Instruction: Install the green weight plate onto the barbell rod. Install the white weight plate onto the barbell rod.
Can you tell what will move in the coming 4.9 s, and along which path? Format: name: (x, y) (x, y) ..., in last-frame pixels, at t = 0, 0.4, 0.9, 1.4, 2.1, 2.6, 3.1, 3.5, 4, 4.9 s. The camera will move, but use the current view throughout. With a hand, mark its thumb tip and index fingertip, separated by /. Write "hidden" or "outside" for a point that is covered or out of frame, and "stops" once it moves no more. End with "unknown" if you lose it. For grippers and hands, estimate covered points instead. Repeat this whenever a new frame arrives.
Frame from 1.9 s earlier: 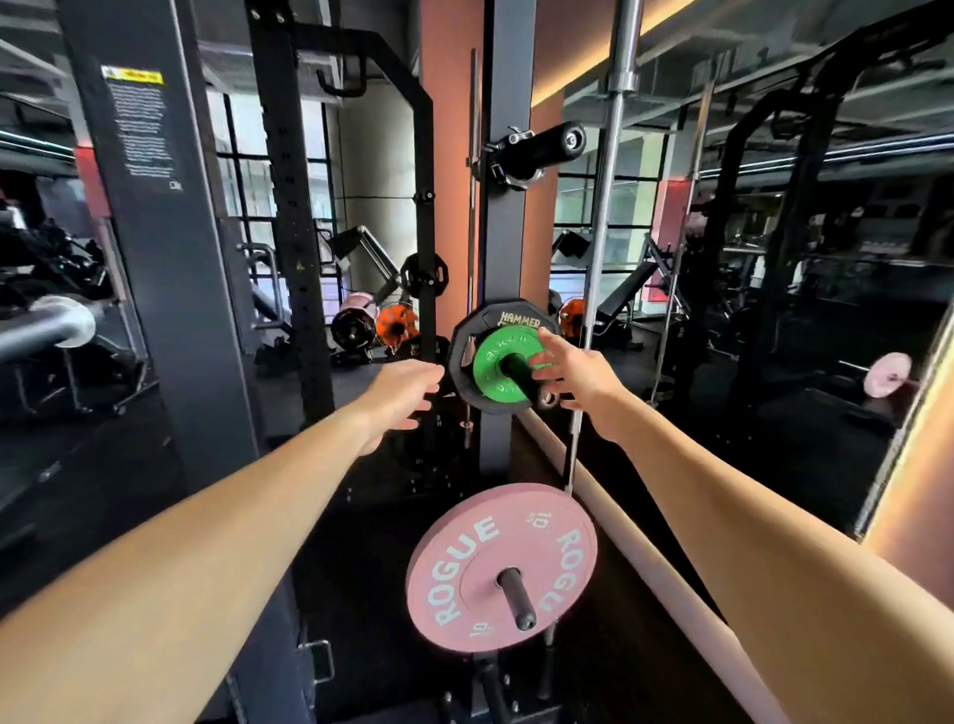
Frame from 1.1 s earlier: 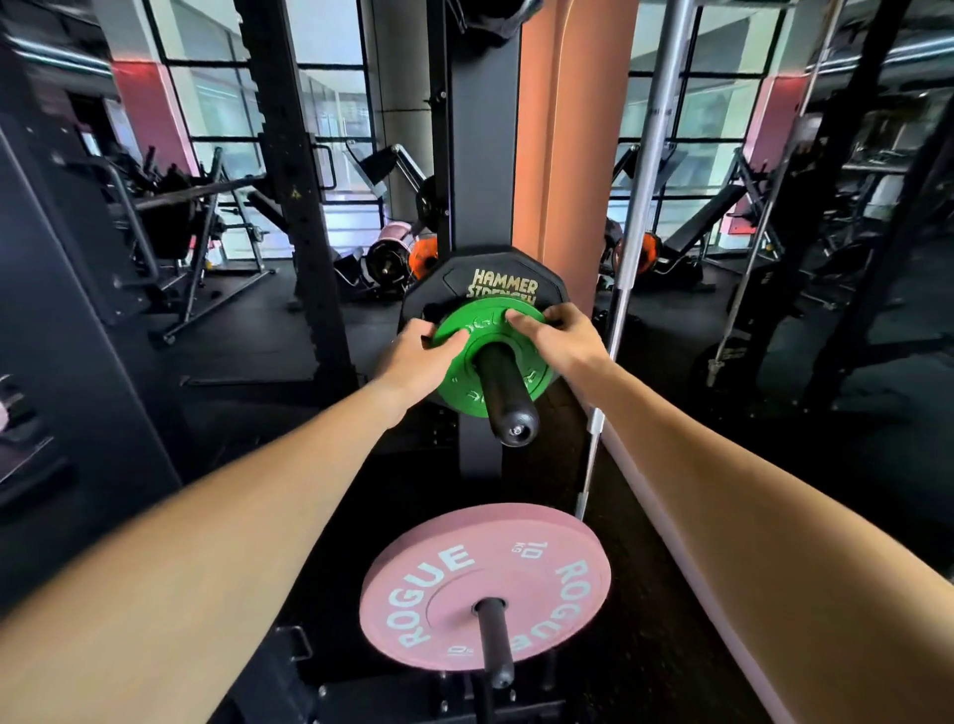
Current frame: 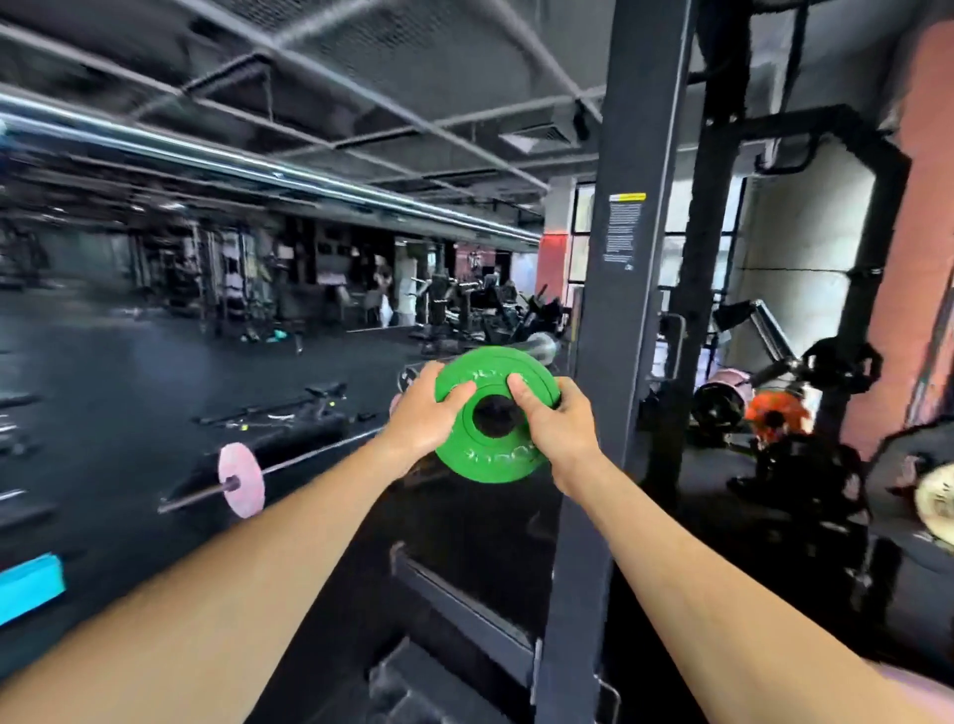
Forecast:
green weight plate: (496, 413) (415, 384) (420, 379) (476, 368) (542, 349) (525, 343) (540, 352) stops
small white weight plate: (938, 500) (938, 500) (938, 500) (938, 500) (938, 500) (938, 500) (938, 500) (938, 500) outside (831, 503)
left hand: (466, 380)/(459, 380) (392, 361)/(389, 341) (404, 354)/(409, 336) (459, 347)/(465, 329) (516, 346)/(522, 330) (479, 307)/(485, 309) (562, 306)/(564, 316) (841, 426)/(842, 432) outside/(941, 470) (798, 476)/(787, 470)
right hand: (504, 378)/(519, 391) (424, 356)/(444, 372) (428, 356)/(447, 367) (493, 364)/(503, 365) (553, 341)/(570, 324) (536, 333)/(547, 326) (613, 359)/(622, 363) (934, 442)/(934, 449) outside (864, 473)/(872, 485)

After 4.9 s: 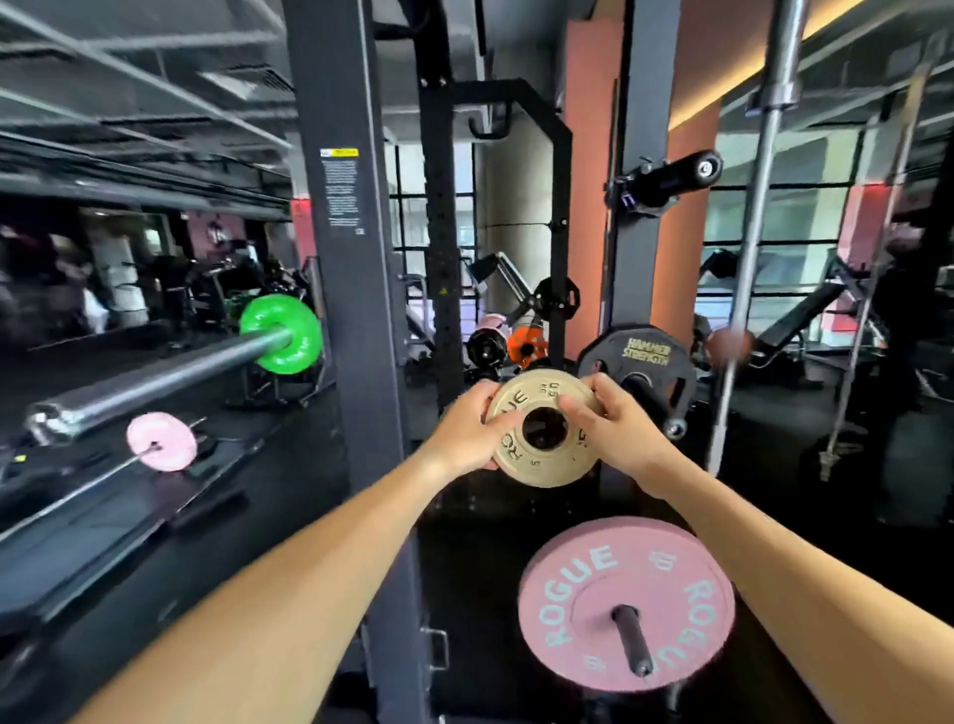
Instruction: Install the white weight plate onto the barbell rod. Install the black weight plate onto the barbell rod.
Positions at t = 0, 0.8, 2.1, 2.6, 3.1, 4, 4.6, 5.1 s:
small white weight plate: (544, 428) (67, 422) (285, 333) (265, 330) (280, 328) stops
black 5 kg weight plate: (637, 381) (637, 381) (637, 381) (637, 381) (637, 381) (637, 385) (654, 411) (662, 455)
left hand: (520, 413)/(513, 409) (21, 398)/(32, 367) (265, 331)/(257, 310) (212, 294)/(216, 296) (276, 296)/(277, 306) (636, 339)/(614, 340) (644, 359)/(616, 393) (619, 392)/(580, 432)
right hand: (561, 397)/(568, 404) (89, 389)/(112, 393) (288, 321)/(316, 304) (279, 310)/(293, 299) (349, 324)/(361, 328) (673, 357)/(686, 360) (703, 382)/(689, 407) (728, 399)/(735, 440)

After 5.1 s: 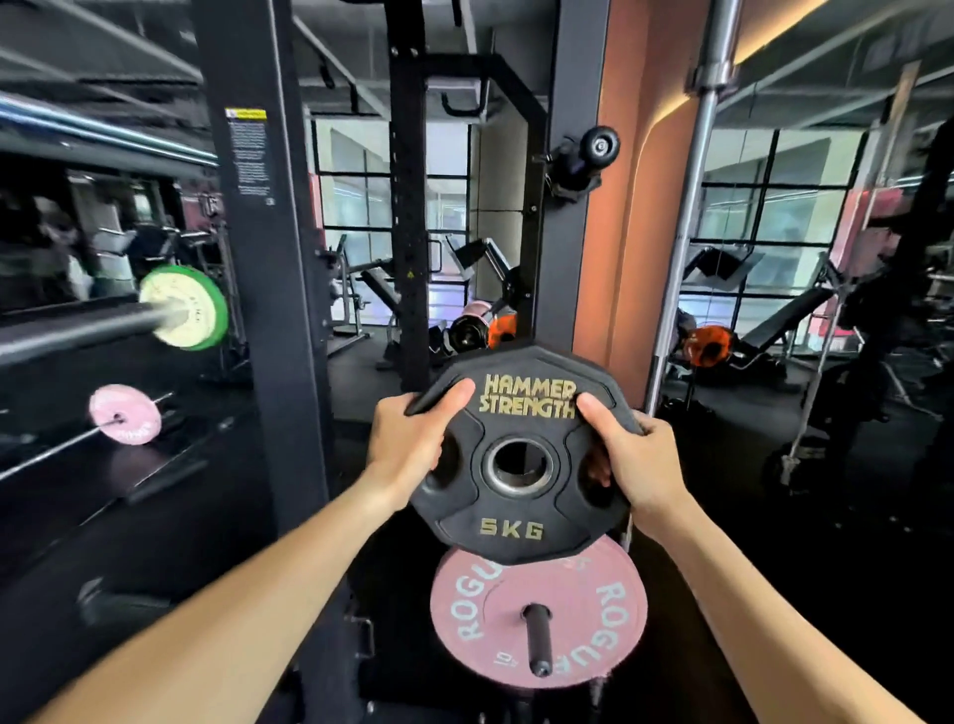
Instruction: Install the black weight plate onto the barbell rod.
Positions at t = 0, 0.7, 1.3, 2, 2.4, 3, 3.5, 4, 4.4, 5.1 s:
black 5 kg weight plate: (520, 455) outside outside (31, 396) (85, 384) (172, 361) (248, 338) (268, 335) (255, 326) (242, 316)
left hand: (463, 387)/(429, 427) outside outside outside outside outside (96, 268)/(124, 287) (129, 265)/(156, 278) (82, 243)/(92, 247) (124, 251)/(135, 254)
right hand: (572, 400)/(583, 443) outside outside outside outside (29, 290)/(77, 336) (167, 280)/(185, 292) (198, 280)/(217, 292) (181, 266)/(205, 269) (180, 289)/(215, 282)

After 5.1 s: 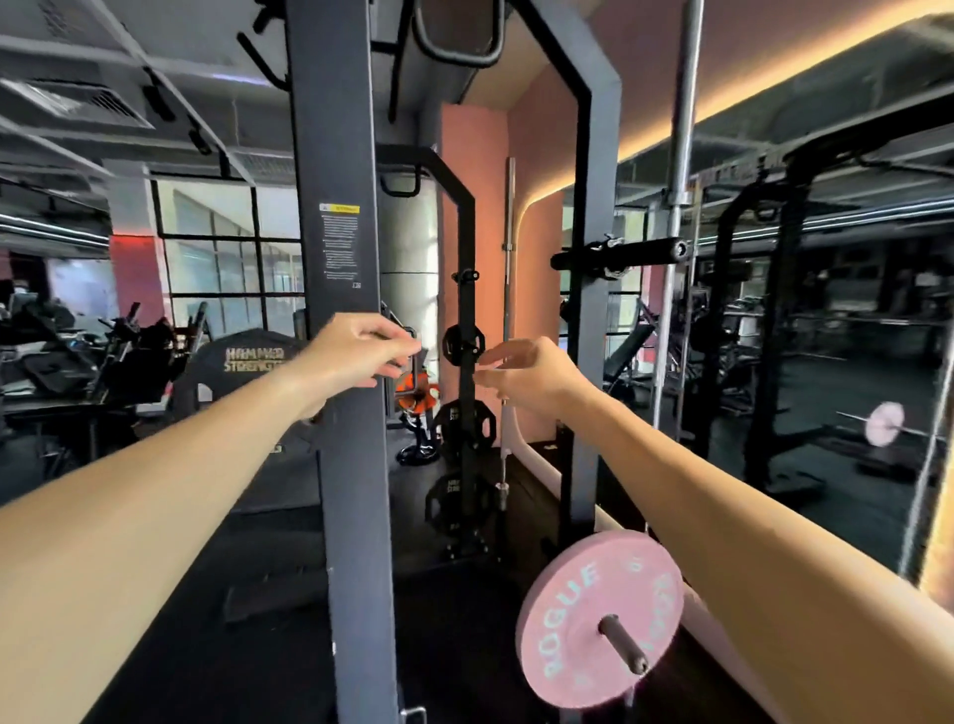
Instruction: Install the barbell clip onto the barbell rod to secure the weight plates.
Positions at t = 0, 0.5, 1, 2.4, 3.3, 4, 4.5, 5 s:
black barbell clip: (601, 257) (601, 257) (601, 257) (689, 266) (206, 396) (162, 520) (199, 461) (246, 406)
left hand: (424, 344)/(418, 346) (595, 340)/(592, 341) (602, 292)/(600, 276) (699, 256)/(711, 231) (157, 366)/(160, 311) (108, 485)/(118, 442) (166, 437)/(175, 430) (224, 393)/(232, 385)
right hand: (471, 372)/(476, 363) (659, 365)/(653, 354) (674, 294)/(661, 290) (745, 256)/(721, 267) (211, 353)/(193, 393) (162, 485)/(191, 471) (208, 434)/(222, 426) (254, 394)/(260, 395)

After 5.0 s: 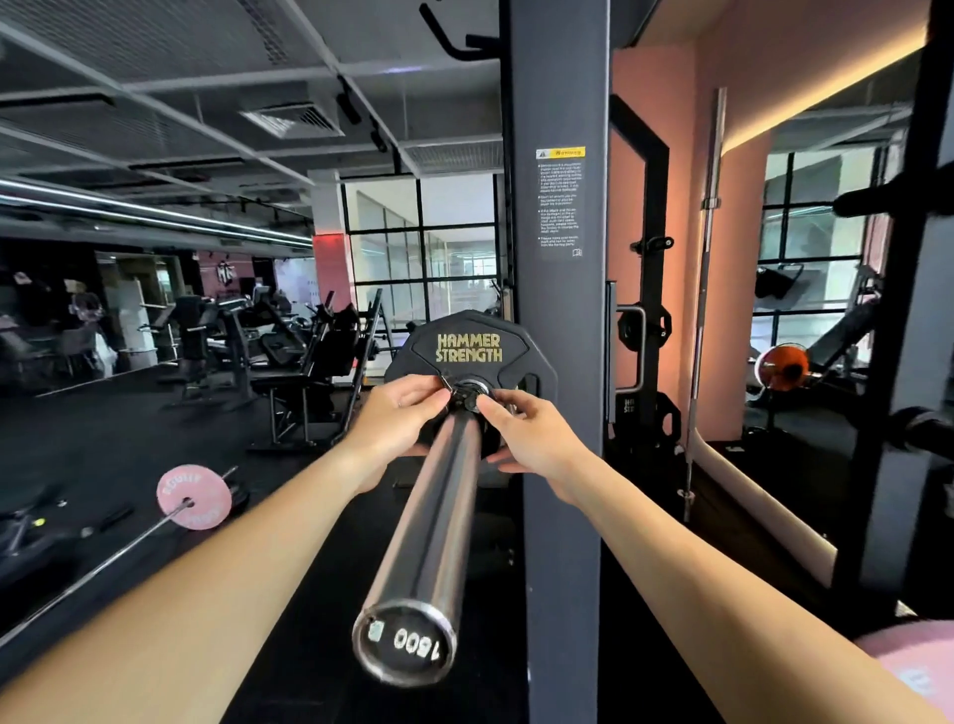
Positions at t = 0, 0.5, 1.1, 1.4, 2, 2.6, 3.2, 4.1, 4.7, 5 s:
left hand: (447, 391)/(456, 381) (454, 373)/(474, 350) (457, 373)/(477, 357) (456, 373)/(472, 361) (319, 369)/(326, 368) outside (31, 414)/(45, 410) (207, 341)/(213, 342) (300, 318)/(304, 318) (327, 320)/(330, 319)
right hand: (480, 393)/(482, 394) (477, 371)/(484, 382) (486, 365)/(487, 386) (499, 378)/(503, 380) (365, 332)/(368, 338) (36, 485)/(44, 485) (98, 420)/(106, 418) (235, 348)/(241, 344) (321, 322)/(322, 320) (343, 322)/(345, 320)

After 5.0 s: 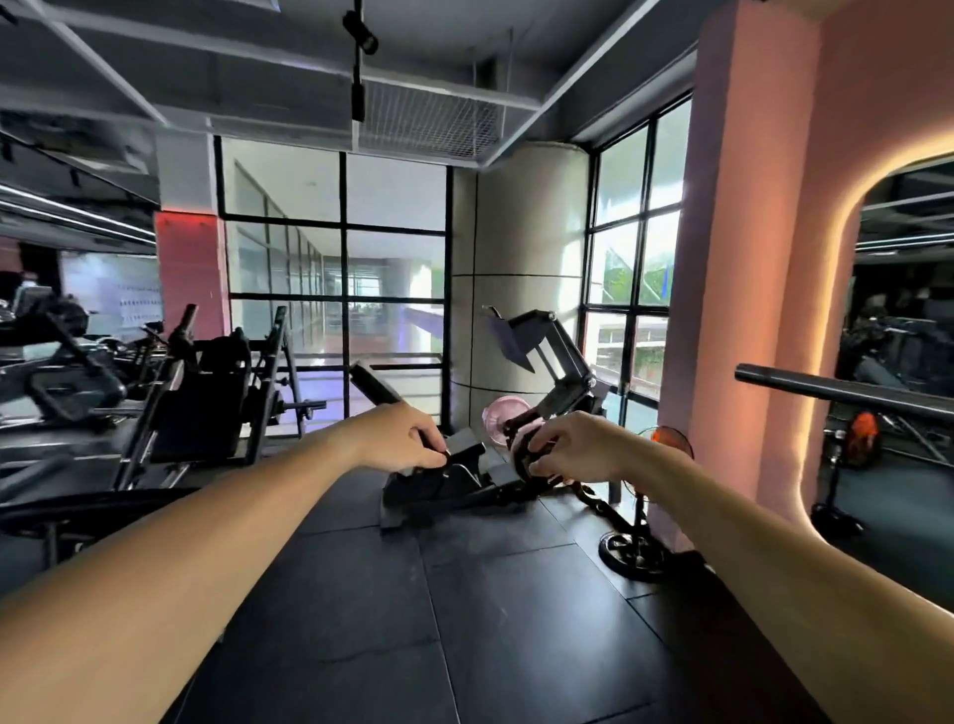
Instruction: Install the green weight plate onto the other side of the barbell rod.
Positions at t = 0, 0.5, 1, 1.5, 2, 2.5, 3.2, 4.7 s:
green weight plate: hidden hidden hidden outside outside outside outside (887, 405)
left hand: (447, 459)/(448, 453) (501, 386)/(502, 385) (565, 354)/(566, 353) (647, 354)/(650, 354) (754, 364)/(752, 361) (891, 385)/(893, 384) outside (882, 375)/(892, 375)
right hand: (527, 470)/(524, 456) (535, 394)/(536, 388) (594, 363)/(596, 360) (664, 361)/(670, 360) (769, 372)/(775, 371) (904, 400)/(909, 400) outside (853, 375)/(851, 378)

